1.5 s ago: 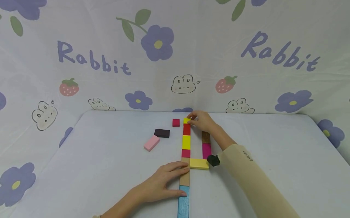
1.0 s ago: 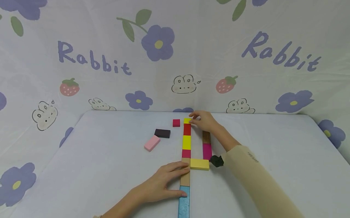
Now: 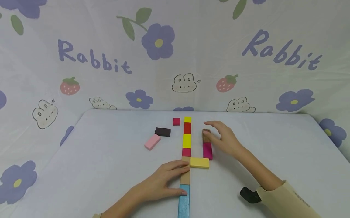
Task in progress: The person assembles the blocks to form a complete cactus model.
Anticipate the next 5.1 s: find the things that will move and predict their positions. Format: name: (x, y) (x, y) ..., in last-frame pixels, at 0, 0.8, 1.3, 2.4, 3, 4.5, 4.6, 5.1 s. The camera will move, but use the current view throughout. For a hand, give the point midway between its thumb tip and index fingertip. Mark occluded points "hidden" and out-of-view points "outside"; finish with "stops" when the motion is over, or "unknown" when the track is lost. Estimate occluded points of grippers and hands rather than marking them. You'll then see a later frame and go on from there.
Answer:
light pink rectangular block: (153, 142) (153, 142) (153, 142) hidden (152, 141) (160, 141) (161, 142) (167, 143)
left hand: (191, 174) (191, 174) (191, 174) (179, 136) (160, 135) (165, 138) (167, 138) (171, 139)
right hand: (205, 127) (202, 144) (201, 149) stops

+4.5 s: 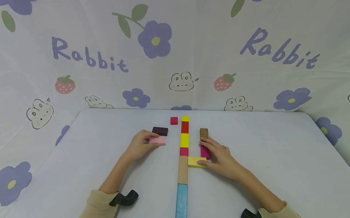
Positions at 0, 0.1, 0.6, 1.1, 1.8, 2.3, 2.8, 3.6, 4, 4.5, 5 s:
light pink rectangular block: (157, 140) (159, 141) (165, 142) (169, 143) stops
left hand: (163, 137) (164, 138) (169, 139) (171, 139) (172, 140) (172, 140) (169, 136) (161, 129) stops

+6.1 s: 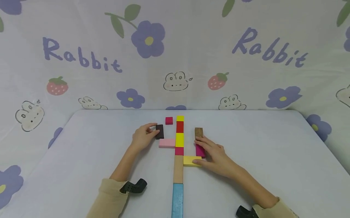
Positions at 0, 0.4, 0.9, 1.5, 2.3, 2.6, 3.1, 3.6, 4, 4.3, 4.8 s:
small red cube block: (169, 121) (169, 121) (169, 121) (169, 121) (169, 121) (169, 120) (167, 118) (166, 118) (166, 118) (164, 119) (162, 121)
left hand: (162, 126) (163, 127) (163, 127) (163, 126) (171, 117) (173, 117) (169, 116) (168, 115) (168, 115) (167, 116) (164, 118)

